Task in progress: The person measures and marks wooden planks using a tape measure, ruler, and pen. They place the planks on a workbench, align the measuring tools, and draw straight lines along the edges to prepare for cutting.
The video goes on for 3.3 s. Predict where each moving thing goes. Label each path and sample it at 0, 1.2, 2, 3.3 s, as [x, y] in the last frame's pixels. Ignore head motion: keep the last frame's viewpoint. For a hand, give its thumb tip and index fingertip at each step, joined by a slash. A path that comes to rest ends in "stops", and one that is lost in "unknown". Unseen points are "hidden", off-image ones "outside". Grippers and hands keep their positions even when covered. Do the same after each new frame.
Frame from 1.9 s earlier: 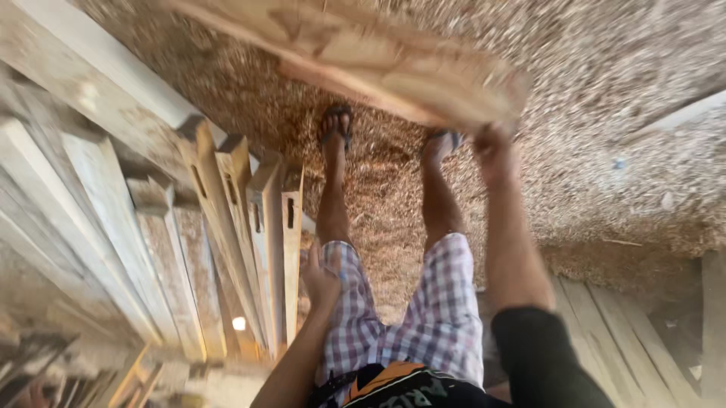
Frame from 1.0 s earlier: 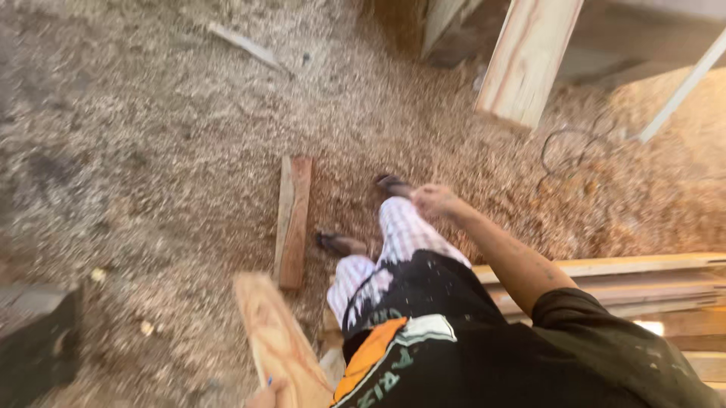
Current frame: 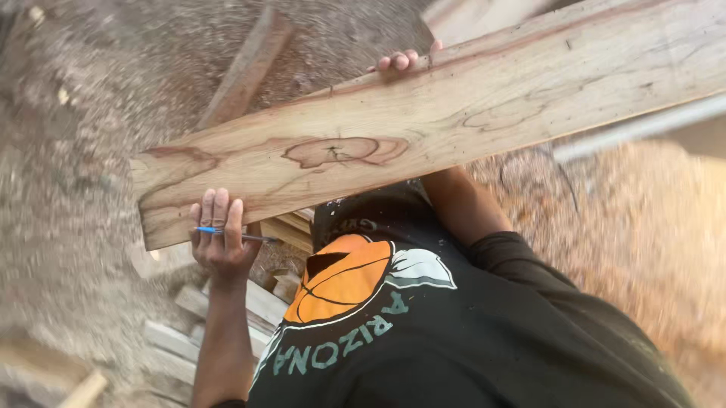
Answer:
wooden plank with dark knot: [420, 125] [576, 201] [711, 143] outside
blue and white pen: [229, 233] [438, 232] [580, 149] [704, 103]
left hand: [257, 219]/[237, 204] [464, 243]/[440, 226] [612, 149]/[565, 148] [714, 89]/[710, 84]
right hand: [434, 55]/[410, 60] [581, 215]/[552, 199] [715, 149]/[695, 151] outside

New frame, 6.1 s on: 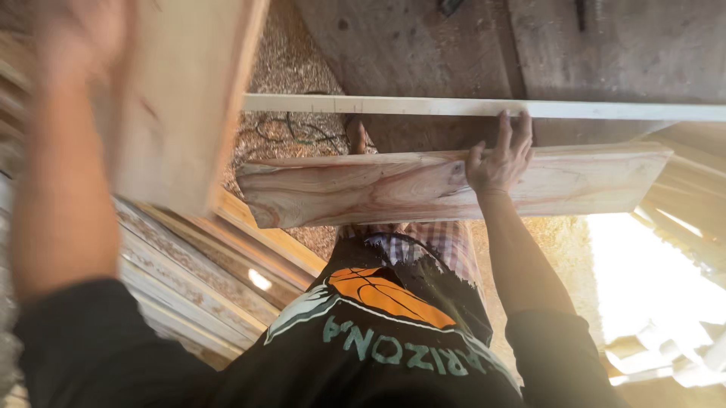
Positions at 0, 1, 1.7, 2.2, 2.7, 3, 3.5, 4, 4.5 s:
pale wooden plank with red streaks: hidden [366, 146] [419, 140] [347, 124] [398, 163] [408, 185] [425, 193] [435, 177] [436, 181]
long thin wooden measuring stick: [488, 108] [488, 108] [488, 108] [488, 108] [488, 108] [531, 88] [497, 156] [474, 189] [445, 209]
blue and white pen: hidden [347, 213] [420, 193] [370, 107] [408, 142] [444, 82] [417, 170] [397, 193] [408, 187]
right hand: [482, 145]/[506, 110] [451, 240]/[451, 227] [519, 211]/[511, 207] [533, 201]/[509, 194] [596, 188]/[579, 181] [595, 183]/[614, 176] [686, 133]/[666, 140] [695, 131]/[678, 128] [650, 174]/[634, 168]

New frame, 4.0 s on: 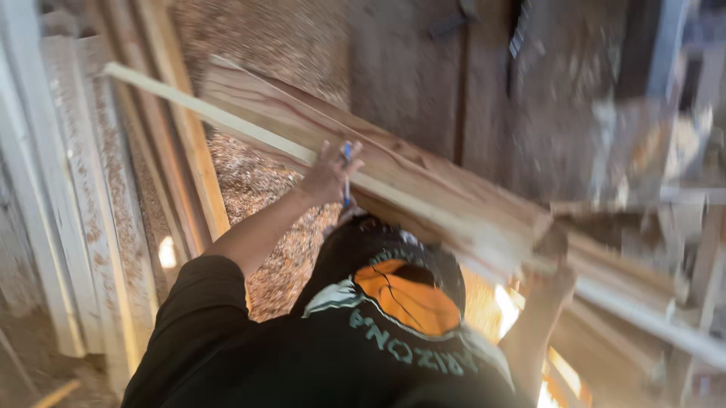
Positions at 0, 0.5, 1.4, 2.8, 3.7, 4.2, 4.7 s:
pale wooden plank with red streaks: [380, 170] [379, 166] [413, 139] [417, 91] [407, 90] [412, 100] [412, 100]
long thin wooden measuring stick: [403, 198] [379, 199] [433, 164] [443, 143] [426, 144] [440, 144] [437, 134]
blue and white pen: [346, 173] [357, 164] [390, 120] [390, 116] [373, 123] [383, 121] [391, 114]
left hand: [354, 194]/[359, 165] [338, 208]/[376, 151] [372, 156]/[398, 124] [398, 125]/[393, 105] [381, 107]/[378, 117] [396, 114]/[391, 109] [402, 114]/[397, 107]
right hand: [570, 251]/[562, 249] [533, 270]/[525, 267] [576, 230]/[574, 226] [581, 197]/[562, 199] [522, 224]/[513, 215] [510, 228]/[517, 219] [507, 198]/[533, 200]

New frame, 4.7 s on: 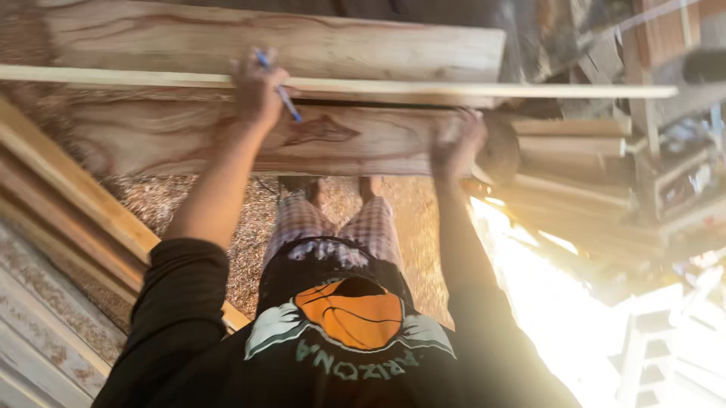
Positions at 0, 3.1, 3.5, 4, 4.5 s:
long thin wooden measuring stick: [335, 85] hidden [347, 45] [333, 26] [335, 15]
blue and white pen: [279, 87] [227, 76] [292, 53] [310, 35] [325, 25]
left hand: [290, 81]/[282, 76] [226, 59]/[210, 46] [306, 44]/[294, 31] [321, 31]/[309, 16] [334, 25]/[324, 7]
right hand: [434, 117]/[457, 107] [404, 81]/[404, 89] [427, 56]/[426, 43] [428, 40]/[435, 22] [437, 31]/[448, 15]

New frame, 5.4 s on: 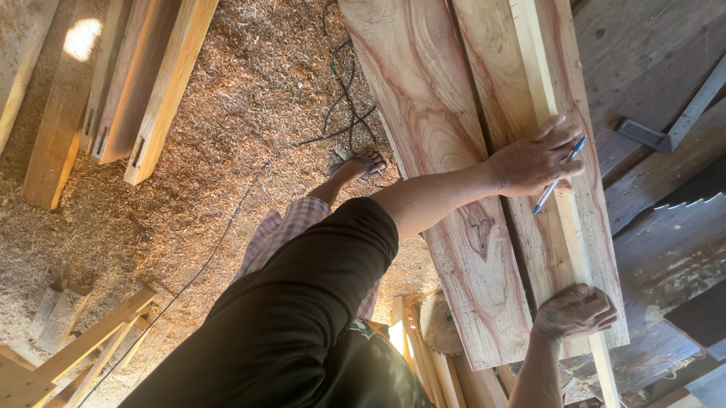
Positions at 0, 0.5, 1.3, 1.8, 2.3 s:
long thin wooden measuring stick: [564, 198] [563, 199] [560, 220] [558, 225] [556, 227]
blue and white pen: [559, 176] [558, 178] [547, 174] [537, 162] [535, 154]
left hand: [568, 187]/[576, 168] [562, 196]/[575, 178] [560, 191]/[561, 167] [553, 179]/[551, 152] [548, 179]/[546, 146]
right hand: [587, 290]/[589, 290] [582, 288]/[586, 286] [574, 279]/[588, 274] [570, 275]/[577, 271] [561, 266]/[572, 265]

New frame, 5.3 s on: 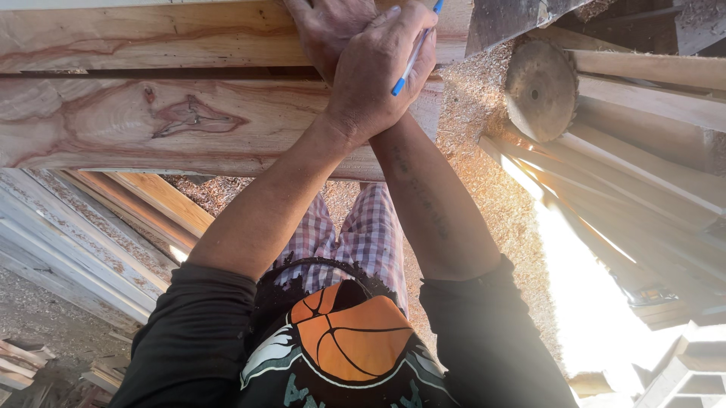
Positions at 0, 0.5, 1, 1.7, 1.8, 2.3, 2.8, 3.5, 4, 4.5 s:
blue and white pen: [417, 48] [419, 50] [352, 83] [39, 120] outside outside outside outside [48, 34] [47, 10]
left hand: [436, 37]/[432, 21] [438, 38]/[433, 23] [361, 75]/[365, 51] [47, 112]/[24, 79] outside outside outside/[7, 51] outside [70, 11]/outside [101, 17]/outside

